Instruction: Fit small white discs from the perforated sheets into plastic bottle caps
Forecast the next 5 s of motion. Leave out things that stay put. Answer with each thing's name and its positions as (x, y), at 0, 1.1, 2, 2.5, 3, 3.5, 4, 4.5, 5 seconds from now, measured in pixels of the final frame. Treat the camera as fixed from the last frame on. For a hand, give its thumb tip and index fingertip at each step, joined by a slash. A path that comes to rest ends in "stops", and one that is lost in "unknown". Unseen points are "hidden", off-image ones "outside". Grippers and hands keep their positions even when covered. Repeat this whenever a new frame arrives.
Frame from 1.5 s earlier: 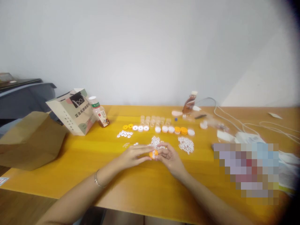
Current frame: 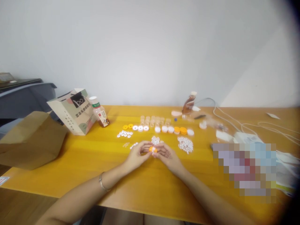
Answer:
orange plastic cap: (153, 150) (155, 148) (155, 148) (155, 148) (155, 149) (159, 144) (159, 144) (158, 148) hidden
white plastic cap: (157, 129) (157, 129) (157, 129) (157, 129) (157, 129) (158, 129) (151, 136) (154, 147) (153, 152)
left hand: (153, 152)/(153, 145) (155, 152)/(155, 150) (153, 151)/(153, 151) (154, 151)/(153, 152) (154, 150)/(154, 150) (158, 131)/(159, 130) (149, 136)/(150, 136) (150, 149)/(159, 143) (147, 152)/(159, 149)
right hand: (155, 153)/(155, 148) (157, 149)/(160, 149) (157, 149)/(160, 150) (156, 149)/(160, 151) (157, 148)/(160, 148) (160, 147)/(162, 142) (160, 149)/(161, 142) (157, 151)/(157, 144) (156, 155)/(156, 148)

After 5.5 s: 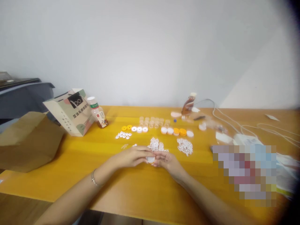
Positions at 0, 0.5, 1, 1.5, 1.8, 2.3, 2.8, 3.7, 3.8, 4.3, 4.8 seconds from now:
white plastic cap: (150, 159) (149, 162) (152, 170) stops
left hand: (148, 160)/(157, 157) (148, 168)/(154, 161) (148, 174)/(154, 170) (151, 166)/(155, 157) (147, 150)/(149, 145) (148, 150)/(149, 149) (147, 148)/(150, 146) (150, 151)/(151, 148) (150, 152)/(152, 145) (149, 150)/(149, 146) (151, 149)/(152, 146)
right hand: (154, 160)/(152, 154) (157, 156)/(159, 154) (181, 148)/(185, 147) (180, 147)/(182, 146) (179, 147)/(179, 147) (165, 147)/(167, 149) (160, 146)/(163, 146) (156, 150)/(159, 150) (156, 151)/(159, 150) (155, 150)/(157, 150) (155, 152)/(152, 149)

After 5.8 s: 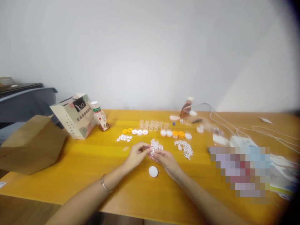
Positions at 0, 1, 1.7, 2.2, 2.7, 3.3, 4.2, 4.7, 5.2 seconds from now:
white plastic cap: (153, 171) (153, 171) (153, 171) (153, 171) (153, 171) (153, 171) (153, 171) (153, 171) (153, 162)
right hand: (155, 153)/(152, 152) (153, 155)/(153, 155) (159, 148)/(161, 145) (157, 150)/(157, 144) (154, 153)/(154, 145) (153, 153)/(154, 147) (153, 153)/(152, 149) (155, 153)/(158, 148) (151, 166)/(152, 162)

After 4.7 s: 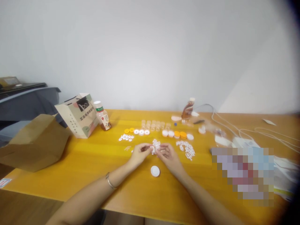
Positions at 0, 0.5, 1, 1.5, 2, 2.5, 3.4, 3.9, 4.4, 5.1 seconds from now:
white plastic cap: (155, 171) (155, 162) (155, 160) (156, 161) (155, 157) (155, 154) (156, 153) (156, 155) (155, 157) (154, 159)
small white perforated insert: (153, 149) (151, 150) (154, 157) (155, 159) (155, 155) (155, 153) hidden hidden hidden hidden
clear plastic cover: hidden hidden hidden hidden hidden (143, 125) (153, 149) (153, 152) (153, 154) (152, 155)
left hand: (153, 148)/(153, 146) (151, 149)/(152, 148) (153, 157)/(156, 156) (155, 160)/(156, 160) (151, 148)/(151, 141) (145, 126)/(144, 124) (153, 150)/(154, 143) (154, 153)/(152, 153) (152, 155)/(158, 150) (155, 154)/(148, 157)
right hand: (157, 153)/(160, 148) (153, 165)/(154, 162) (153, 163)/(151, 158) (153, 163)/(152, 160) (153, 160)/(153, 156) (153, 157)/(154, 153) (154, 155)/(152, 148) (156, 158)/(152, 152) (153, 161)/(150, 156) (153, 162)/(151, 160)

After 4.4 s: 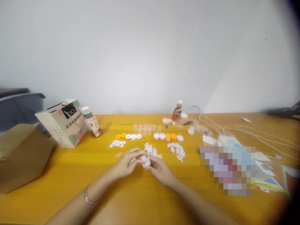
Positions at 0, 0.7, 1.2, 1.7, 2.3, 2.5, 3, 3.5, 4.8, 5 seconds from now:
white plastic cap: (146, 162) (145, 164) (144, 164) (145, 160) (145, 162) (146, 161) (148, 156) (145, 159) (146, 154) (145, 154)
clear plastic cover: (143, 159) (143, 160) (143, 161) (143, 156) (144, 157) (145, 157) (148, 152) (145, 155) (145, 151) (144, 151)
left hand: (142, 160)/(148, 155) (146, 159)/(139, 162) (142, 162)/(150, 154) (142, 158)/(145, 147) (142, 157)/(143, 145) (142, 156)/(145, 145) (144, 157)/(145, 151) stops
right hand: (144, 166)/(141, 162) (144, 167)/(142, 166) (145, 166)/(143, 167) (146, 163)/(143, 164) (146, 163)/(144, 165) (147, 163)/(145, 164) (148, 160)/(145, 152) (147, 160)/(143, 158) (147, 160)/(148, 155) (148, 159)/(147, 152)

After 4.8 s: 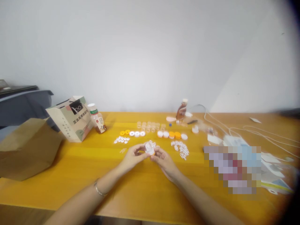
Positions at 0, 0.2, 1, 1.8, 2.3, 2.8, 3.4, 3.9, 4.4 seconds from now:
white plastic cap: (150, 150) (149, 150) (150, 150) hidden hidden (196, 133) stops
small white disc: (115, 142) (115, 142) (115, 142) (115, 142) (115, 142) (115, 142) (115, 142) (116, 141) (145, 165)
left hand: (149, 154)/(150, 148) (150, 154)/(149, 147) (149, 154)/(150, 147) (159, 190)/(163, 163) unknown

